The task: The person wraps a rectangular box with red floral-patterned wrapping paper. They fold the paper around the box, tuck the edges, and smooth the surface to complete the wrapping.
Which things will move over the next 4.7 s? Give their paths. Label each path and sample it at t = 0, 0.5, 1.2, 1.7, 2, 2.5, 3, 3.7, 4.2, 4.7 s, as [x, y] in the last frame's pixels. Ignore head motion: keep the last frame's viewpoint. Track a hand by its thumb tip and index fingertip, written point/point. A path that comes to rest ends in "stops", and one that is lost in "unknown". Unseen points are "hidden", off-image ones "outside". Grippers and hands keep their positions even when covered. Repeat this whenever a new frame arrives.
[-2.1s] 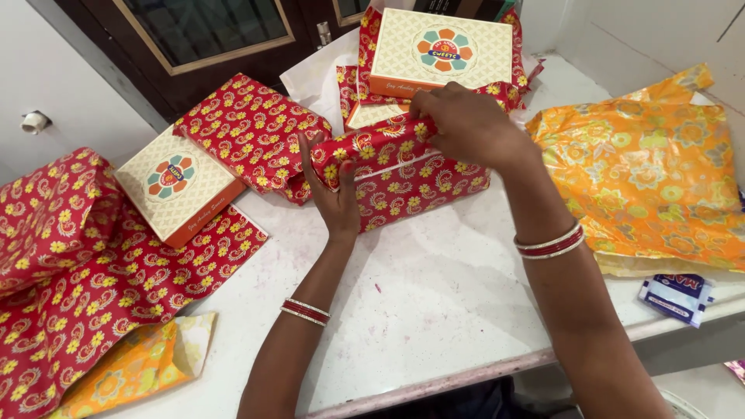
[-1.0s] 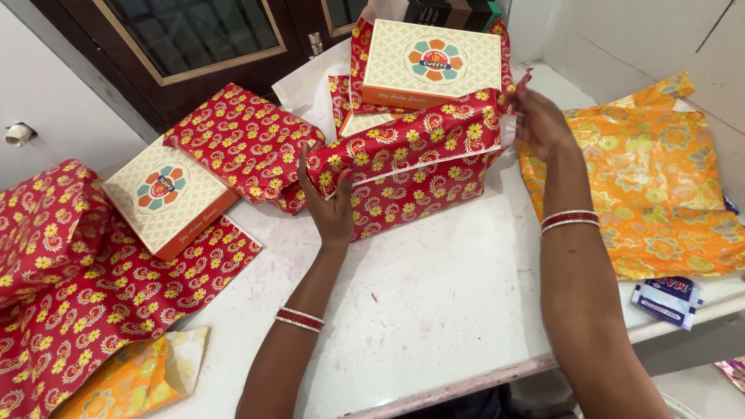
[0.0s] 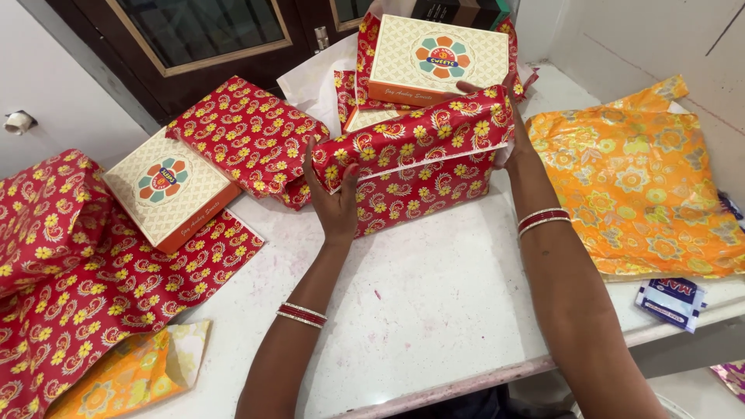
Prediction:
box wrapped in red floral paper: [413, 159] [406, 160] [384, 160] [386, 160] [384, 159] [383, 159] stops
left hand: [352, 165]/[313, 141] [346, 165]/[307, 141] [318, 163]/[281, 145] [319, 164]/[282, 144] [317, 162]/[281, 143] [319, 162]/[282, 143] [314, 161]/[278, 142] stops
right hand: [506, 81]/[462, 89] [510, 53]/[459, 83] [471, 81]/[446, 94] [472, 113]/[451, 117] [481, 100]/[462, 101] [468, 104]/[454, 102] [446, 108]/[441, 100] [448, 111]/[452, 93] [448, 111]/[445, 96] [447, 111]/[441, 101]

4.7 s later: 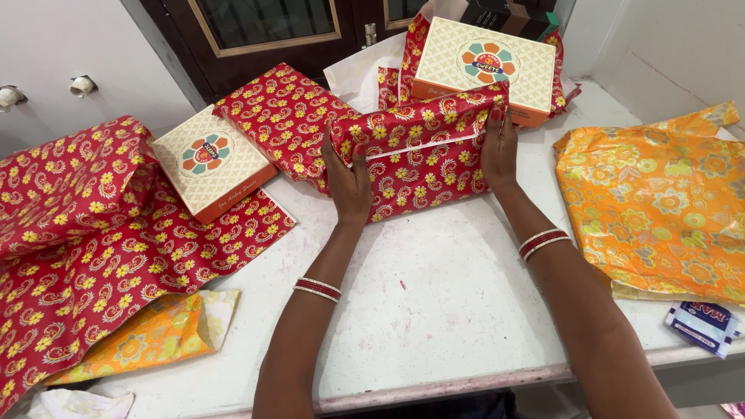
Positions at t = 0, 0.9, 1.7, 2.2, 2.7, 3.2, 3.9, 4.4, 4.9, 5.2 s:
box wrapped in red floral paper: [419, 150] [419, 150] [418, 150] [396, 141] [398, 131] [401, 130] [298, 137] [266, 116] [253, 103] [247, 104]
left hand: [358, 147]/[329, 127] [358, 147]/[329, 127] [358, 146]/[327, 127] [323, 153]/[299, 143] [327, 157]/[313, 150] [329, 152]/[311, 149] [226, 126]/[254, 113] [213, 136]/[227, 135] [267, 131]/[238, 125] [266, 127]/[236, 127]
right hand: [494, 112]/[487, 102] [494, 112]/[484, 105] [494, 113]/[492, 98] [464, 94]/[483, 57] [447, 88]/[473, 35] [451, 89]/[479, 35] [356, 172]/[354, 161] [304, 168]/[281, 166] [292, 167]/[274, 151] [304, 164]/[278, 139]

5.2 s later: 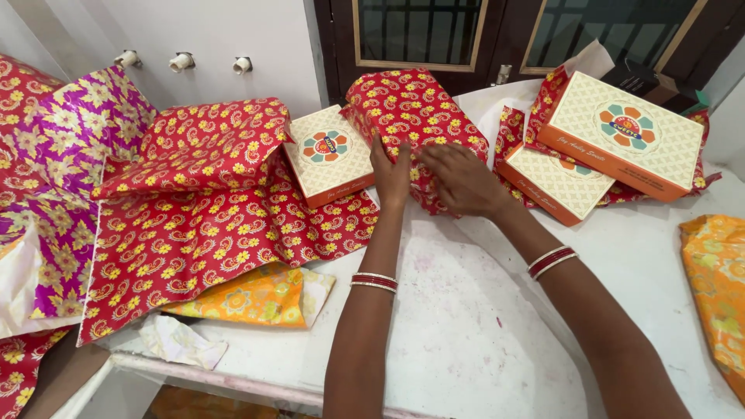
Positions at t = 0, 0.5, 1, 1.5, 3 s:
box wrapped in red floral paper: [414, 119] [421, 119] [425, 116] [427, 117] [427, 132]
folded red floral wrapping paper: [204, 145] [204, 145] [204, 145] [204, 145] [212, 106]
left hand: [406, 142]/[374, 134] [440, 179]/[410, 137] [430, 178]/[418, 151] [430, 181]/[412, 150] [305, 112]/[298, 103]
right hand: [434, 184]/[419, 155] [452, 167]/[446, 152] [457, 169]/[461, 143] [466, 171]/[467, 140] [690, 174]/[673, 176]

